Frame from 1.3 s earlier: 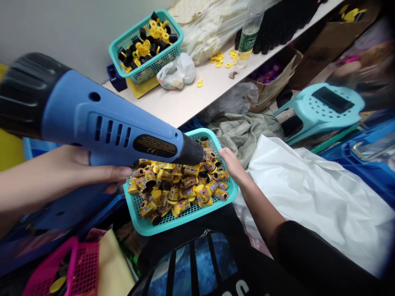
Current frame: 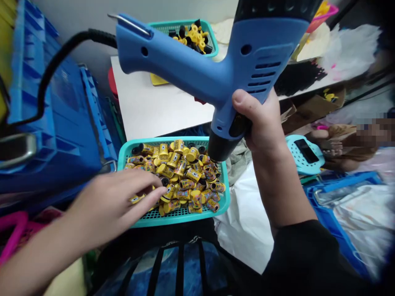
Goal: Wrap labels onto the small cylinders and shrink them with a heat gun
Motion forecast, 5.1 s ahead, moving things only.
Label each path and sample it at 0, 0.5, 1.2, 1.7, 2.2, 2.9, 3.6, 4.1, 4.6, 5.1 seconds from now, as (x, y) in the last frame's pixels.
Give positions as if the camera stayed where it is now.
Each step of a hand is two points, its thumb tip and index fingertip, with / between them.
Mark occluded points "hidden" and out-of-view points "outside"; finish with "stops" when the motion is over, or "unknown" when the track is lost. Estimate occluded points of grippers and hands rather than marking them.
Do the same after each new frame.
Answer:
blue heat gun: (244, 78) (217, 85) (202, 109) (205, 112) (207, 118) (219, 122) (213, 97) (178, 77) (172, 79) (141, 83)
teal basket of yellow labeled cylinders: (174, 179) (174, 179) (174, 179) (174, 179) (174, 179) (174, 179) (174, 179) (174, 179) (167, 185) (156, 195)
left hand: (156, 194)/(155, 191) (173, 197)/(168, 185) (165, 196)/(168, 186) (166, 198)/(165, 185) (151, 198)/(153, 193) (127, 176)/(128, 171) (159, 175)/(157, 162) (115, 190)/(121, 183) (111, 189)/(112, 202) (97, 203)/(100, 214)
right hand: (233, 97)/(241, 78) (211, 94)/(210, 66) (188, 129)/(189, 100) (185, 136)/(198, 99) (173, 147)/(181, 114) (207, 146)/(232, 113) (201, 116)/(236, 76) (161, 99)/(197, 68) (150, 98)/(192, 71) (120, 105)/(160, 75)

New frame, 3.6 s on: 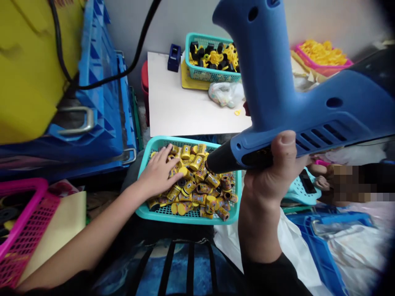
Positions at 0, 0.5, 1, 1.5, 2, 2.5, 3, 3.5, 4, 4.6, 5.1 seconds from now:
blue heat gun: (287, 119) (259, 97) (254, 97) (231, 94) (225, 96) (198, 96) (171, 96) (181, 92) (204, 98) (195, 97) (195, 99)
teal basket of yellow labeled cylinders: (190, 179) (190, 179) (183, 182) (171, 190) stops
left hand: (181, 172)/(179, 159) (141, 177)/(146, 171) (136, 175)/(133, 187) (120, 186)/(118, 196) (157, 168)/(160, 160) (129, 190)/(137, 186) (104, 191)/(109, 189) (118, 174)/(125, 170) (147, 178)/(145, 177) (132, 183)/(138, 180) (123, 177)/(124, 184)
right hand: (281, 133)/(307, 107) (244, 111)/(271, 92) (236, 108)/(267, 94) (214, 108)/(240, 90) (213, 110)/(233, 90) unknown

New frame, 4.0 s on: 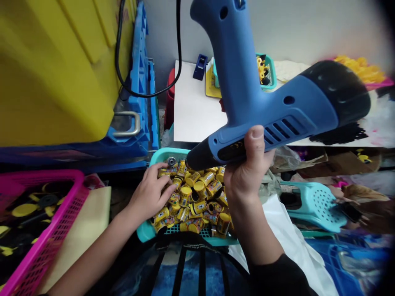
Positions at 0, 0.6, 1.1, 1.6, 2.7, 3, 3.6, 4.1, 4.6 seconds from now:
blue heat gun: (260, 117) (255, 116) (255, 117) (328, 133) (319, 144) (308, 140) (300, 144) (312, 144) (294, 145)
small yellow labeled cylinder: hidden hidden hidden hidden (161, 237) (161, 237) (154, 217) (144, 217) (144, 217)
left hand: (175, 183)/(172, 181) (163, 187)/(167, 184) (152, 178)/(151, 185) (141, 174)/(136, 169) (177, 193)/(184, 186) (160, 206)/(161, 208) (155, 226)/(166, 207) (158, 180)/(166, 166) (141, 187)/(143, 182)
right hand: (252, 130)/(264, 113) (248, 130)/(264, 110) (238, 135)/(258, 115) (317, 144)/(350, 133) (311, 155)/(325, 137) (302, 152)/(313, 137) (297, 154)/(305, 138) (321, 157)/(311, 130) (303, 162)/(290, 133)

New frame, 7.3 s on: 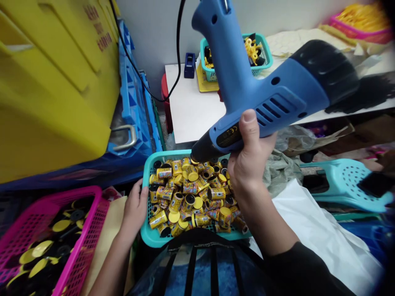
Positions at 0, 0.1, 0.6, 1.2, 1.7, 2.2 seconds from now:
blue heat gun: (254, 100) (252, 103) (258, 105) (290, 112) (342, 132) (366, 157)
left hand: (146, 187)/(145, 179) (146, 186)/(145, 179) (145, 187)/(145, 180) (145, 187)/(144, 180) (147, 189)/(153, 187) (152, 210)/(152, 197)
right hand: (247, 113)/(261, 94) (243, 115)/(261, 95) (247, 119)/(270, 104) (282, 123)/(301, 108) (338, 142)/(349, 132) (383, 168)/(368, 150)

